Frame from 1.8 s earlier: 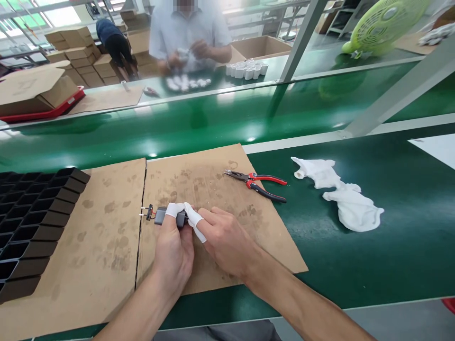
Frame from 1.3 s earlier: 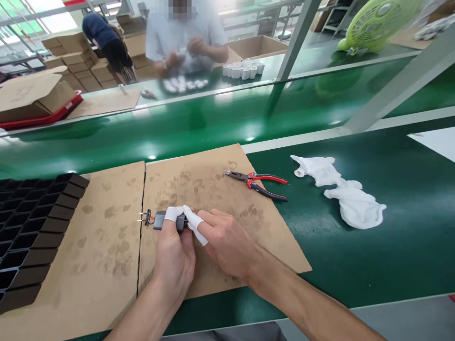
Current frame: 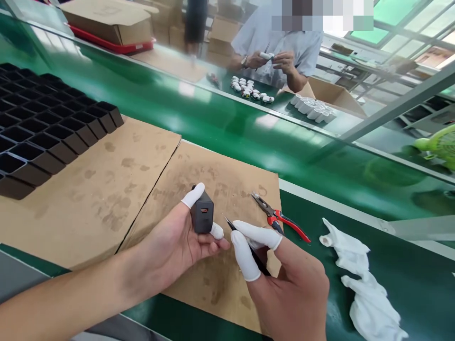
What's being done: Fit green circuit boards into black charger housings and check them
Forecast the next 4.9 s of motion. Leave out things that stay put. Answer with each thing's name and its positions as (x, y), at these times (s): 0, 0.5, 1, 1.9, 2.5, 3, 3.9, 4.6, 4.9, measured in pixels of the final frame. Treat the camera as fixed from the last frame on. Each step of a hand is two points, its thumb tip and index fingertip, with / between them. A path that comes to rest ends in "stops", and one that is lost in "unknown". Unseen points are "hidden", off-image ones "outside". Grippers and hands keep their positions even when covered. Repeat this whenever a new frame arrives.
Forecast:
black charger housing: (202, 213) (206, 217) (204, 212) (188, 207) (188, 209) (184, 211) (183, 214) (181, 202) (182, 192)
green circuit board with black plug cap: hidden hidden (193, 192) (181, 191) (182, 191) (179, 193) (179, 196) (174, 185) (185, 171)
black tweezers: (250, 249) (237, 246) (237, 249) (218, 244) (217, 245) (210, 245) (209, 247) (219, 244) (233, 220)
left hand: (205, 188)/(214, 217) (222, 195)/(221, 229) (231, 202)/(211, 215) (213, 188)/(194, 204) (219, 202)/(193, 208) (217, 210)/(189, 214) (217, 216)/(190, 214) (201, 183)/(186, 197) (176, 171)/(187, 183)
right hand: (241, 235)/(233, 228) (233, 234)/(223, 241) (230, 233)/(226, 251) (213, 233)/(206, 243) (208, 228)/(212, 249) (203, 234)/(211, 253) (203, 239)/(211, 258) (216, 229)/(213, 244) (233, 214)/(227, 215)

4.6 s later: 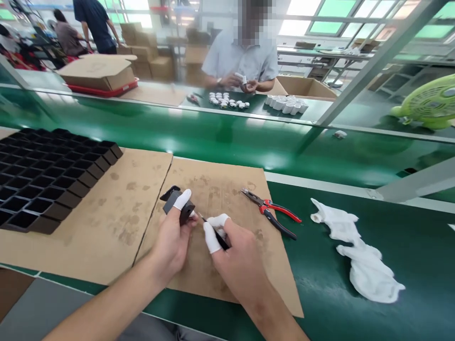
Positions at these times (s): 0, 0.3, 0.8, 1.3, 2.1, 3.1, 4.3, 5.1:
black charger housing: (179, 207) (179, 198) (176, 198) (177, 198) (182, 195) (200, 210) (201, 216) (200, 216)
green circuit board with black plug cap: (171, 194) (178, 181) (179, 180) (180, 180) (179, 180) (205, 210) (205, 214) (204, 213)
black tweezers: (216, 235) (228, 214) (231, 213) (231, 213) (231, 214) hidden (228, 228) hidden
left hand: (191, 188)/(183, 202) (171, 183)/(180, 190) (173, 186)/(178, 195) (174, 187)/(180, 195) (174, 186)/(186, 190) (203, 227)/(201, 213) (199, 231)/(205, 202) (199, 228)/(204, 197)
right hand: (212, 223)/(211, 236) (227, 209)/(223, 212) (228, 207)/(224, 211) (229, 208)/(225, 211) (230, 208)/(226, 212) (209, 219)/(203, 201) (212, 218)/(211, 209) (212, 220)/(210, 207)

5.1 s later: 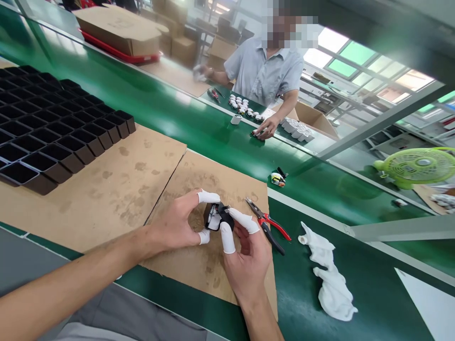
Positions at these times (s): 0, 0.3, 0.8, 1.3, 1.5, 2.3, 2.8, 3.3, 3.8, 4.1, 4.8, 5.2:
black charger housing: (212, 217) (212, 217) (213, 216) (209, 214) (208, 213) (207, 214) (205, 213) (198, 213) (196, 215) (201, 209) (228, 222) (227, 226)
green circuit board with black plug cap: (217, 216) (217, 216) (218, 216) (214, 211) (212, 210) (210, 211) (210, 209) (202, 210) (202, 211) (211, 206) hidden hidden
left hand: (206, 227)/(220, 201) (206, 227)/(219, 200) (209, 227)/(219, 202) (208, 227)/(207, 212) (206, 226)/(204, 212) (199, 226)/(201, 214) (175, 246)/(172, 224) (165, 241)/(163, 222) stops
right hand: (224, 224)/(225, 212) (224, 225)/(226, 213) (225, 225)/(224, 212) (217, 222)/(212, 212) (216, 220)/(210, 213) (214, 227)/(206, 218) (213, 222)/(206, 217) (200, 225)/(194, 220) (200, 222)/(194, 214) (203, 222)/(195, 210) (235, 221)/(225, 212) (234, 224)/(226, 212)

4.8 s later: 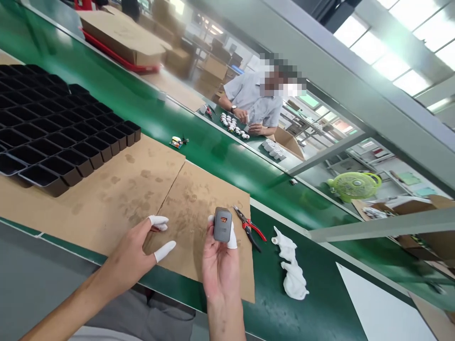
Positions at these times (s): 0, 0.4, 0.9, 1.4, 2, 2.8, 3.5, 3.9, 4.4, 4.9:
black charger housing: (223, 224) (222, 228) (213, 209) (211, 214) (207, 203) (201, 203) (195, 196) (194, 195) (193, 199) (190, 207)
green circuit board with black plug cap: hidden hidden (229, 208) (230, 210) (229, 192) (229, 203) (224, 197) (235, 198) (234, 201) (227, 207)
black tweezers: hidden hidden hidden hidden (226, 220) (226, 240) stops
red and black pliers: (247, 225) (247, 225) (247, 225) (247, 225) (247, 225) (250, 227) (256, 216) (226, 222) (222, 222) (221, 224)
left hand: (171, 239)/(165, 226) (171, 240)/(166, 227) (206, 221)/(211, 205) (203, 228)/(213, 211) (211, 209)/(206, 204) (203, 218)/(207, 198) (192, 208)/(204, 191) (192, 204)/(207, 191) (189, 206)/(209, 194) (186, 206)/(200, 200)
right hand: (229, 224)/(220, 217) (229, 226)/(221, 217) (218, 209)/(223, 198) (228, 207)/(225, 207) (224, 221)/(230, 226) (244, 228)/(250, 229) (255, 217)/(249, 226) (224, 225)/(228, 236) (220, 225)/(221, 228) (212, 224)/(219, 233)

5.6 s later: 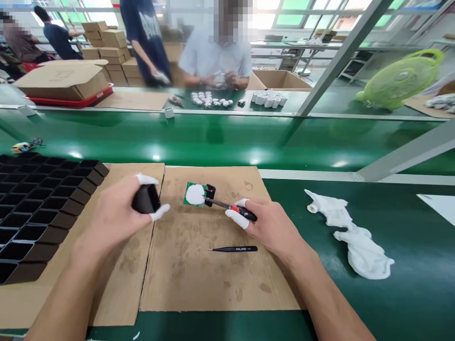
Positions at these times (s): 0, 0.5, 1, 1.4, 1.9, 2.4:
black charger housing: (146, 199) (167, 204) (158, 202) (162, 206) (178, 210) (186, 223)
green circuit board with black plug cap: (197, 194) (205, 208) (201, 215) (194, 223) stops
red and black pliers: (235, 209) (235, 220) (260, 198) (249, 207) (244, 207) (244, 207)
left hand: (162, 202)/(151, 186) (185, 216)/(183, 189) (197, 217)/(198, 200) (177, 220)/(174, 192) (183, 221)/(182, 200) (185, 222)/(187, 205)
right hand: (229, 207)/(244, 218) (229, 217)/(253, 229) (252, 198)/(270, 214) (238, 200)/(251, 213) (236, 248)/(242, 252) (236, 232)/(225, 233)

